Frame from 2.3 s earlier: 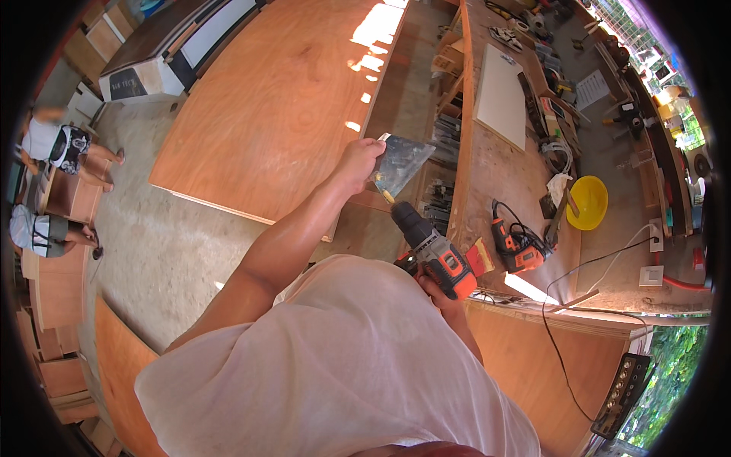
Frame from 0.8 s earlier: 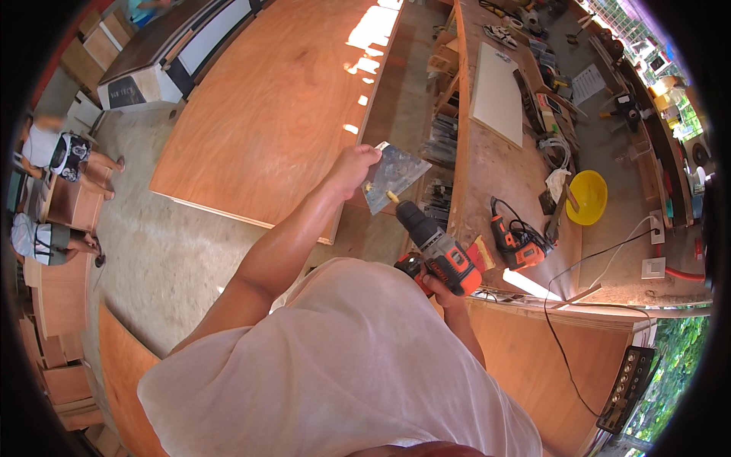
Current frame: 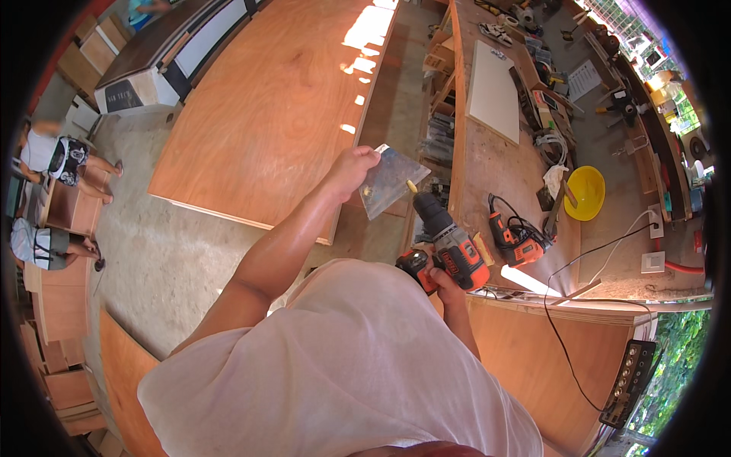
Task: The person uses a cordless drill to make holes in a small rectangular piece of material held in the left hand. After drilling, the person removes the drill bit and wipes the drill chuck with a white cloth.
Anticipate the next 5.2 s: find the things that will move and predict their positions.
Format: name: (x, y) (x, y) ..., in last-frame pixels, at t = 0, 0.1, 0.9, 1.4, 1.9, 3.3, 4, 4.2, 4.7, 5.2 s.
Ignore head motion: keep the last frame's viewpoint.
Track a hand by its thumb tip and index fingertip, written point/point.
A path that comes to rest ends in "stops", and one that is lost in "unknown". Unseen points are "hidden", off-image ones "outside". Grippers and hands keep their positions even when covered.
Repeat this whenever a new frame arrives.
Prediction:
flat metal scraper with white grip: (392, 178) (392, 179) (386, 152) (388, 166) (389, 159) (396, 164) (386, 162) (388, 161) (385, 158) (380, 157)
left hand: (379, 155)/(384, 164) (379, 155)/(384, 164) (376, 161)/(380, 156) (374, 157)/(377, 161) (374, 153)/(374, 147) (376, 155)/(381, 151) (366, 154)/(374, 154) stops
right hand: (430, 271)/(433, 263) (428, 273)/(430, 265) (431, 275)/(435, 264) (426, 269)/(431, 260) (424, 266)/(428, 261) (420, 272)/(423, 269) (430, 270)/(432, 259) (428, 269)/(431, 258) (427, 267)/(430, 257) (440, 268)/(443, 245)

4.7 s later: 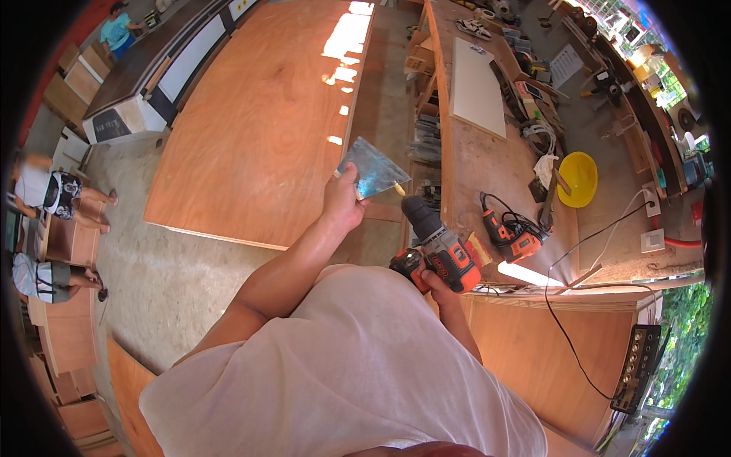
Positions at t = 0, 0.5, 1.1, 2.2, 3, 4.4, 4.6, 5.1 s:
orange and black cordless drill: (441, 249) (455, 251) (462, 255) (446, 248) stops
flat metal scraper with white grip: (371, 169) (366, 169) (343, 200) (372, 160) (378, 151) (385, 153) stops
left hand: (351, 162)/(356, 162) (353, 172)/(354, 166) (326, 194)/(331, 189) (352, 145)/(356, 133) (361, 128)/(365, 131) (373, 129)/(374, 130) stops
right hand: (424, 274)/(425, 263) (436, 273)/(438, 249) (441, 277)/(442, 254) (428, 277)/(430, 256) (427, 275)/(427, 262) (428, 276)/(428, 255) stops

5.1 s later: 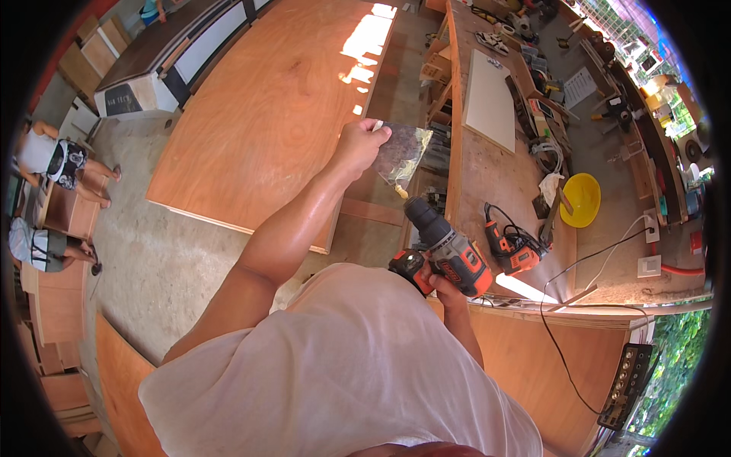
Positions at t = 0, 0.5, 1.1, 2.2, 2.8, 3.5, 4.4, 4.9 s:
flat metal scraper with white grip: (400, 153) (402, 157) (406, 162) (402, 173) (399, 175) (395, 167) (394, 173) (397, 183)
left hand: (389, 128)/(391, 131) (391, 133)/(393, 135) (398, 138)/(395, 133) (398, 150)/(398, 147) (395, 150)/(396, 148) (390, 141)/(392, 139) (390, 147)/(392, 145) (394, 158)/(395, 154)

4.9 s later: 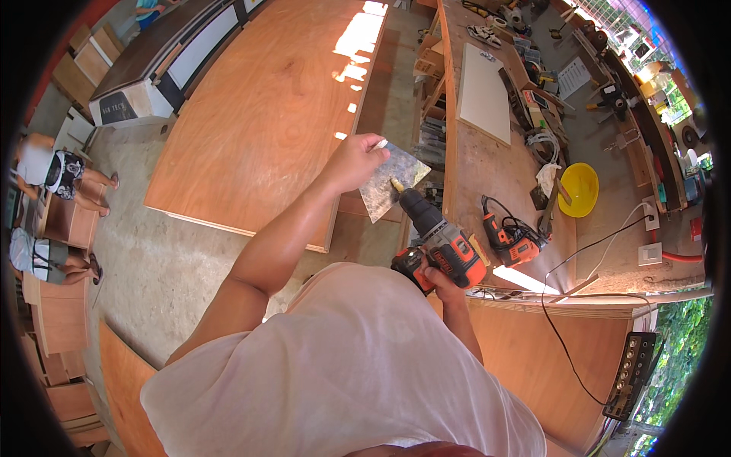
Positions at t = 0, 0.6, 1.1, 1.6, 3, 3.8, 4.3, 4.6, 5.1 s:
orange and black cordless drill: (443, 243) (449, 246) (444, 245) (437, 247) (448, 243) (454, 240) (461, 244) (450, 249) (450, 247)
flat metal scraper with white grip: (391, 178) (381, 177) (382, 174) (387, 177) (374, 191) (371, 192) (367, 195) (370, 193) (370, 189)
left hand: (386, 153)/(388, 149) (376, 149)/(379, 148) (378, 148)/(380, 145) (382, 151)/(385, 149) (375, 166)/(378, 162) (371, 165)/(375, 162) (367, 168)/(370, 165) (370, 166)/(373, 163) (368, 162)/(373, 161)
right hand: (425, 272)/(427, 261) (429, 274)/(432, 258) (427, 274)/(429, 258) (421, 276)/(424, 263) (431, 269)/(432, 247) (434, 267)/(435, 244) (442, 268)/(443, 246) (430, 276)/(434, 258) (429, 273)/(433, 257)

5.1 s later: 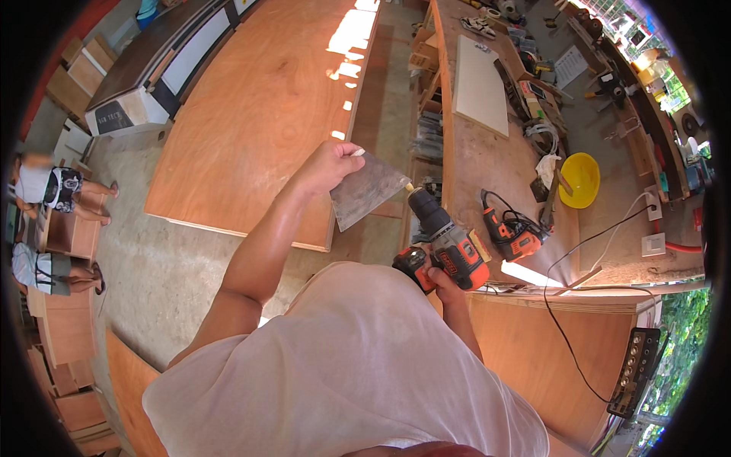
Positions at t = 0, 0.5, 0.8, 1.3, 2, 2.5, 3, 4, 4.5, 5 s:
flat metal scraper with white grip: (365, 189) (364, 191) (363, 189) (362, 190) (366, 191) (365, 191) (362, 191) (335, 162) (291, 185) (285, 189)
left hand: (362, 162)/(367, 161) (362, 163)/(366, 163) (362, 162)/(366, 160) (360, 163)/(363, 161) (364, 165)/(367, 162) (363, 165)/(366, 162) (358, 164)/(361, 161) (324, 154)/(336, 151) (303, 161)/(336, 159) (297, 170)/(322, 182)

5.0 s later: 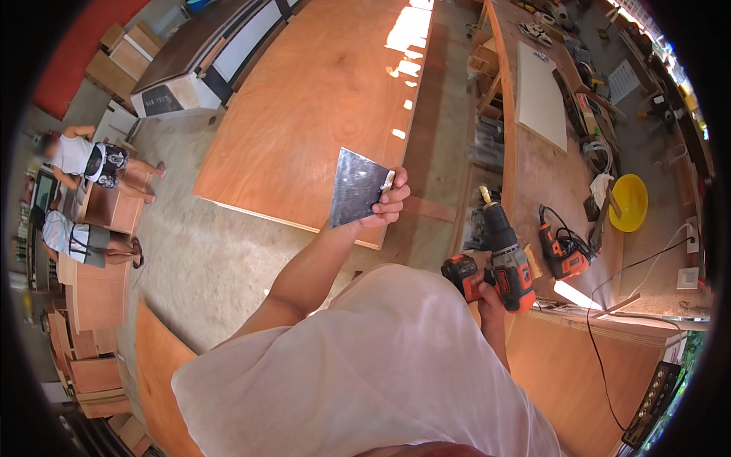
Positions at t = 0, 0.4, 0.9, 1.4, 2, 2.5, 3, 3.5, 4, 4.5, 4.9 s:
orange and black cordless drill: (504, 262) (484, 267) (530, 275) (569, 266) (581, 297) (559, 304) (555, 303) (567, 300) (579, 296) (564, 270) (544, 266)
flat metal scraper with white grip: (360, 187) (371, 189) (411, 192) (474, 170) (544, 169) (548, 177) (543, 178) (543, 176) (554, 171) (596, 145) (596, 145)
left hand: (374, 169)/(399, 184) (367, 171)/(378, 176) (396, 186)/(398, 185) (462, 157)/(461, 159) (537, 159)/(536, 161) (547, 167)/(545, 167) (546, 166)/(546, 165) (547, 164)/(547, 163) (560, 163)/(557, 161) (608, 199)/(618, 196) (600, 207)/(609, 206)
right hand: (482, 287)/(489, 260) (459, 285)/(469, 273) (504, 286)/(514, 274) (551, 274)/(557, 260) (563, 286)/(576, 283) (544, 282)/(556, 293) (538, 286)/(551, 291) (545, 287)/(562, 284) (557, 286)/(574, 279) (559, 261)/(567, 265) (538, 253)/(550, 263)

